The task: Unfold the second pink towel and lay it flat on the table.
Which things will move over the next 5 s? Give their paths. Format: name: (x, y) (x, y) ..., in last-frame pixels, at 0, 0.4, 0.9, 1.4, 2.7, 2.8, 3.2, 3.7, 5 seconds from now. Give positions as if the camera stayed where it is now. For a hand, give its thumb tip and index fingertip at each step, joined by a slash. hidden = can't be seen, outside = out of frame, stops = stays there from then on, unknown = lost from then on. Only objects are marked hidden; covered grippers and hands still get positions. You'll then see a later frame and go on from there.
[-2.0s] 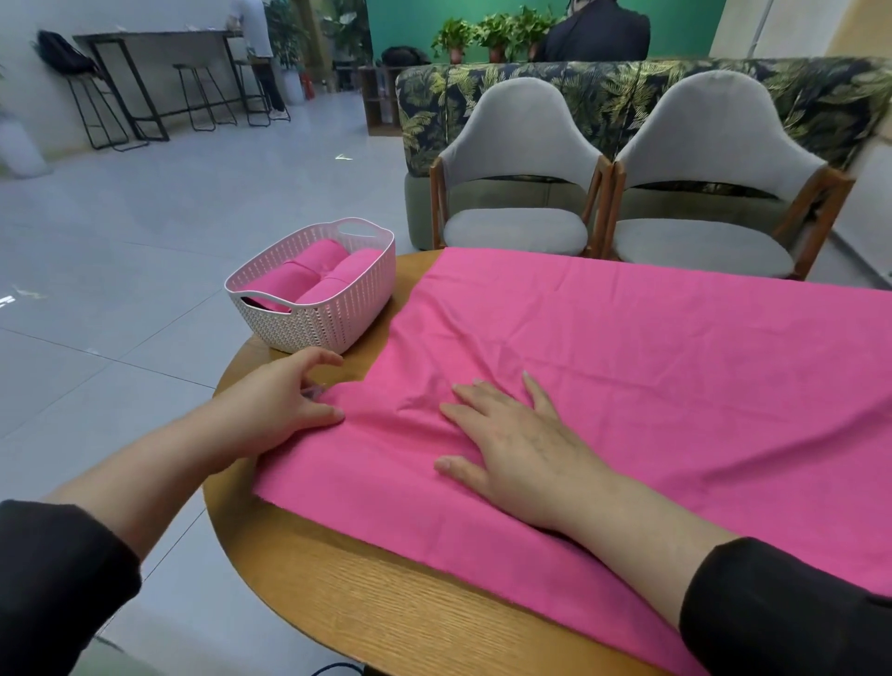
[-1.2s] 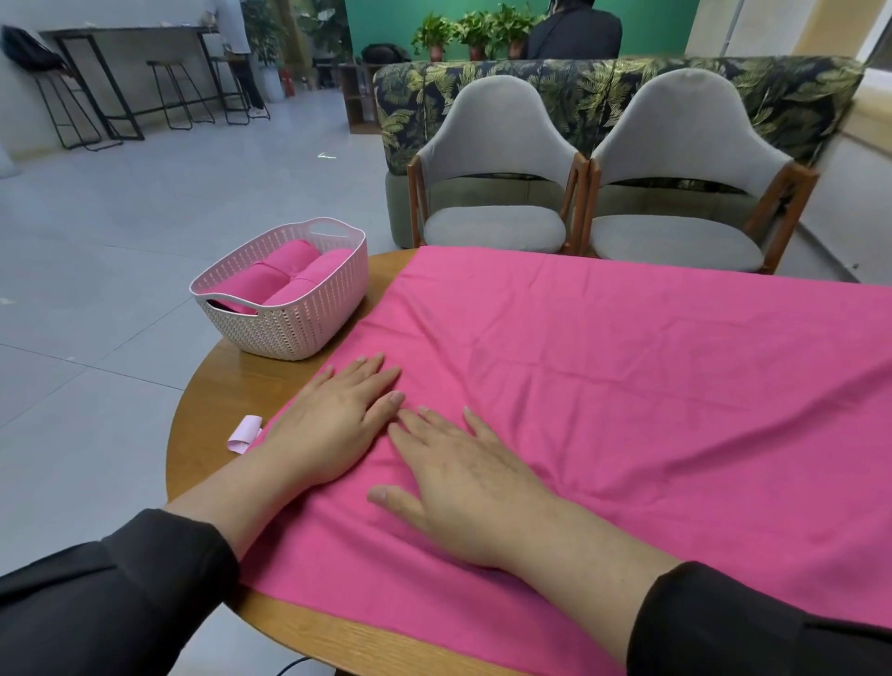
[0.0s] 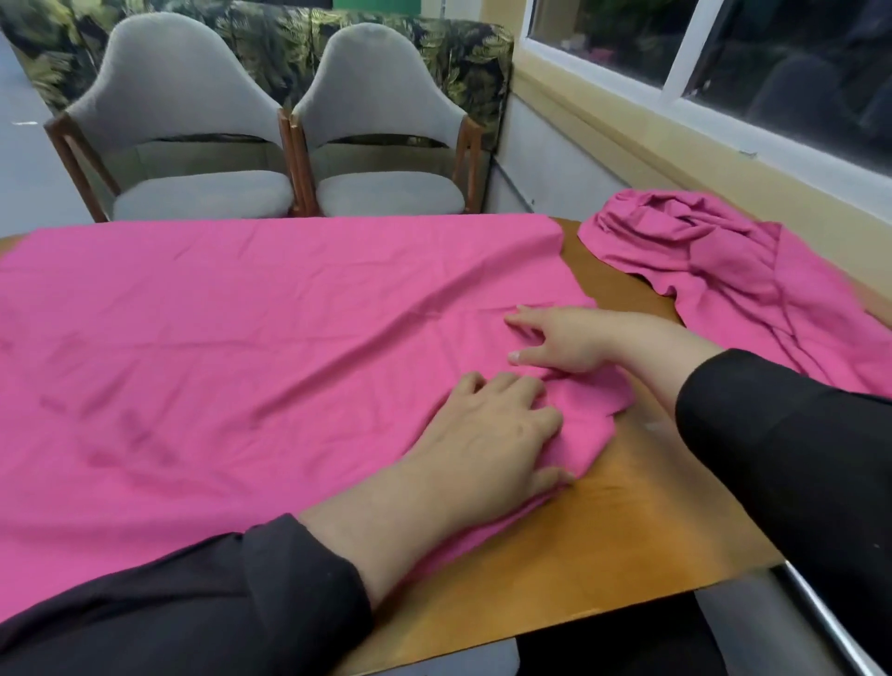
large pink towel: (265, 376) (290, 365) (305, 356) (310, 352) (376, 333) (377, 335) (369, 342) (336, 348) (360, 365)
left hand: (568, 470)/(546, 433) (596, 435)/(594, 447) (535, 407)/(538, 353) (579, 429)/(575, 377) (437, 234)/(423, 229) (447, 244)/(433, 226) (438, 261)/(432, 245) (548, 359)/(535, 316) (638, 377)/(634, 394)
right hand: (505, 358)/(505, 314) (516, 352)/(503, 312) (515, 355)/(502, 308) (552, 305)/(543, 292) (525, 212)/(525, 212) (510, 216)/(512, 212) (503, 257)/(512, 244) (532, 310)/(523, 282) (630, 283)/(620, 321)

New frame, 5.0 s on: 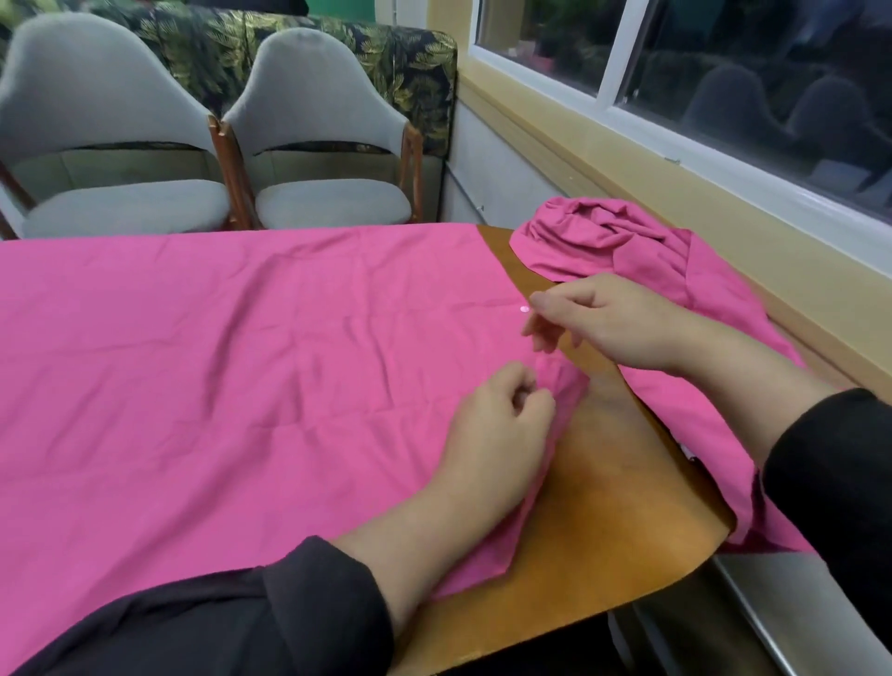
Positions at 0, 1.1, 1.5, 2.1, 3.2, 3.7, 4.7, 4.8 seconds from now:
large pink towel: (237, 397) (142, 434) (98, 439) (89, 439) (95, 427) (197, 371) (196, 376) (193, 388)
left hand: (539, 395)/(530, 414) (62, 418)/(90, 402) outside outside outside (112, 274)/(102, 279) (129, 330)/(109, 342) (123, 345)/(97, 358)
right hand: (529, 298)/(524, 336) (162, 377)/(177, 379) (157, 376)/(176, 382) (156, 373)/(174, 381) (156, 373)/(174, 380) (230, 252)/(250, 264) (250, 308)/(272, 318) (250, 322)/(271, 332)

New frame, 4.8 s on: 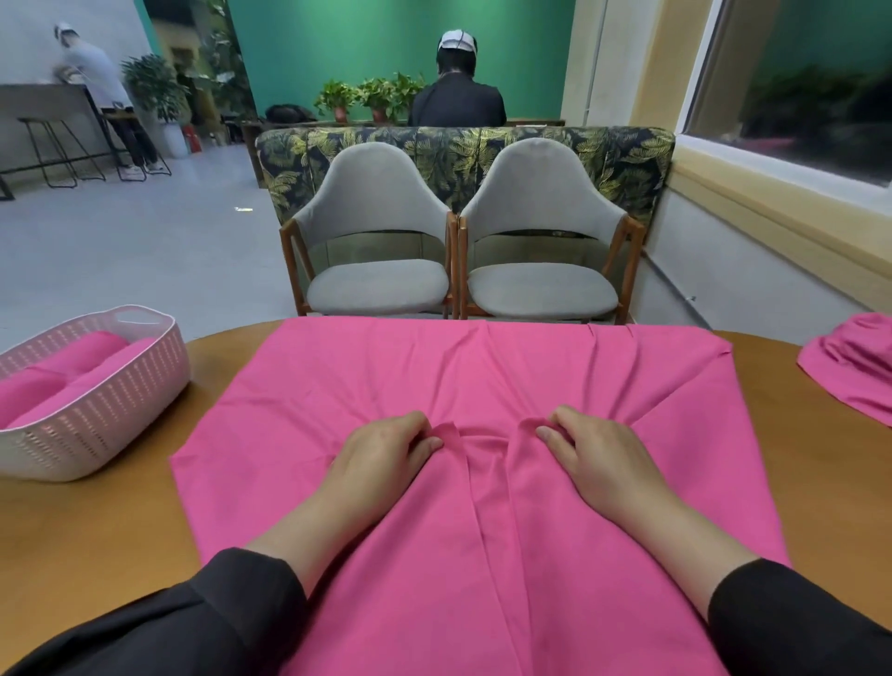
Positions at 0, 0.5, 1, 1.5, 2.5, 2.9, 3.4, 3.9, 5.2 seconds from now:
large pink towel: (488, 488) (501, 540) (489, 461) (462, 427) (502, 439) (506, 437) (509, 437) (509, 431) (514, 503)
left hand: (436, 433)/(418, 443) (442, 525)/(422, 526) (420, 343)/(405, 357) (406, 344)/(408, 327) (482, 353)/(480, 337) (485, 352)/(482, 334) (485, 352)/(482, 335) (481, 352)/(477, 345) (470, 443)/(467, 446)
right hand: (541, 428)/(559, 442) (576, 529)/(607, 550) (555, 349)/(573, 367) (493, 351)/(492, 332) (612, 343)/(614, 328) (645, 336)/(643, 348) (682, 336)/(690, 352) (611, 305)/(608, 319) (631, 432)/(612, 408)

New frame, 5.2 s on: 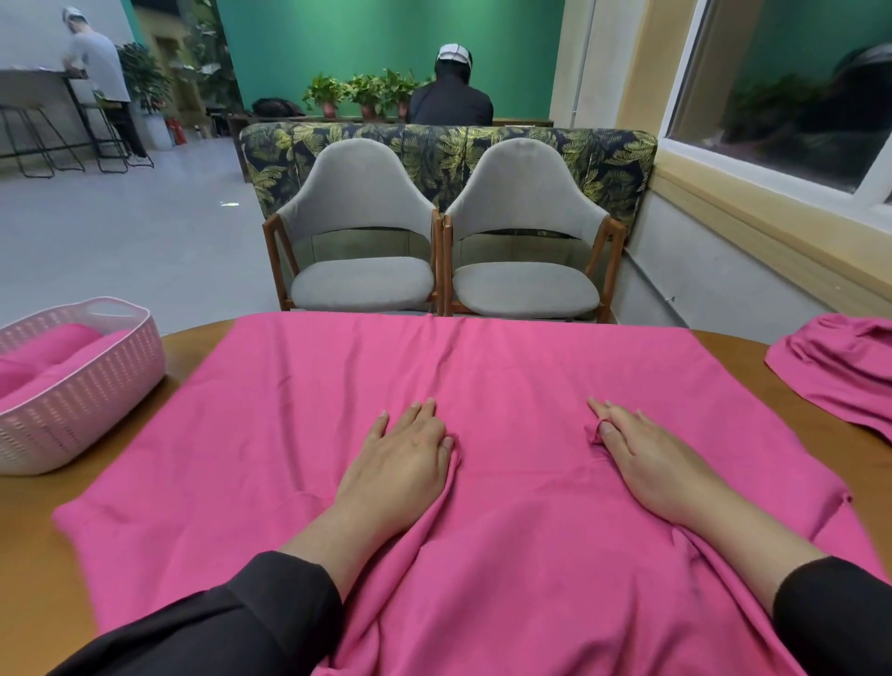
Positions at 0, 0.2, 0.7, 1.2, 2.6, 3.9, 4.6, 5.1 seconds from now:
large pink towel: (488, 495) (489, 506) (475, 445) (467, 441) (465, 520) (470, 478) (470, 508) (495, 500)
left hand: (445, 437)/(443, 439) (441, 443)/(443, 442) (373, 255)/(366, 278) (381, 340)/(377, 323) (365, 443)/(365, 416) (369, 396)/(364, 374) (296, 321)/(291, 335) (593, 475)/(549, 472)
right hand: (601, 426)/(585, 403) (607, 435)/(586, 431) (558, 263)/(558, 278) (551, 348)/(548, 349) (605, 468)/(593, 447) (574, 414)/(574, 390) (671, 311)/(665, 326) (647, 355)/(645, 376)

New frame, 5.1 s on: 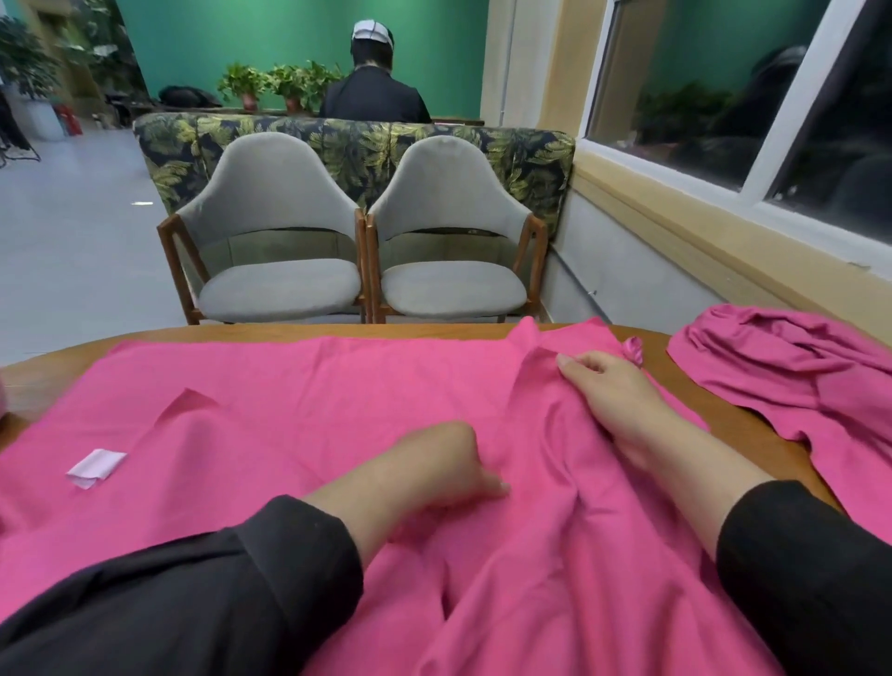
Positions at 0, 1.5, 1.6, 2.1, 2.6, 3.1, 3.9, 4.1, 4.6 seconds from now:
large pink towel: (404, 523) (475, 450) (474, 450) (469, 450) (464, 450) (467, 451) (331, 481) (317, 487) (276, 472)
left hand: (504, 485)/(462, 485) (508, 322)/(497, 332) (504, 335)/(496, 346) (499, 336)/(495, 344) (504, 337)/(496, 344) (509, 338)/(493, 341) (232, 388)/(234, 379) (205, 408)/(187, 406) (108, 303)/(118, 316)
right hand: (553, 357)/(552, 378) (605, 333)/(613, 343) (607, 335)/(614, 343) (597, 334)/(607, 339) (614, 332)/(622, 340) (626, 336)/(611, 336) (311, 410)/(314, 396) (286, 427)/(300, 420) (247, 336)/(268, 344)

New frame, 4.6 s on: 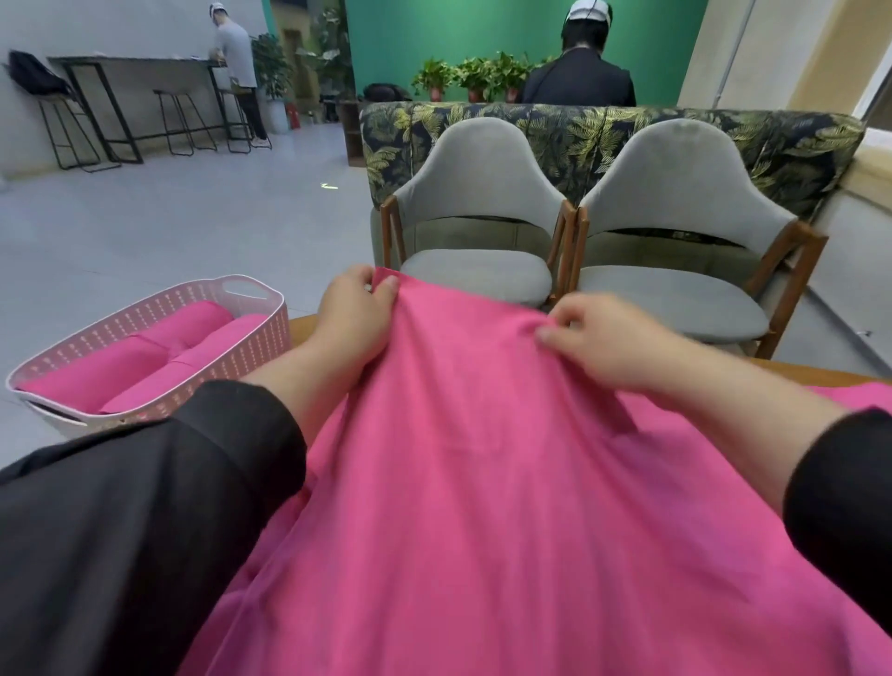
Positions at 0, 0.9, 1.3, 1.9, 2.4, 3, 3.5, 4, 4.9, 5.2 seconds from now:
large pink towel: (537, 502) (532, 482) (531, 476) (535, 480) (579, 482) (615, 490) (615, 489) (615, 487) (625, 491) (624, 487)
left hand: (390, 278)/(392, 292) (373, 310)/(367, 317) (364, 323)/(361, 339) (360, 317)/(337, 333) (519, 338)/(518, 322) (520, 333)/(511, 341) (515, 332)/(514, 341) (530, 339)/(523, 338) (534, 327)/(526, 334) (542, 350)/(539, 340)
right hand: (527, 337)/(547, 349) (571, 354)/(609, 374) (567, 351)/(602, 373) (590, 354)/(622, 362) (714, 388)/(691, 374) (743, 388)/(744, 387) (753, 364)/(759, 374) (814, 387)/(779, 383) (764, 380)/(750, 368) (729, 388)/(731, 369)

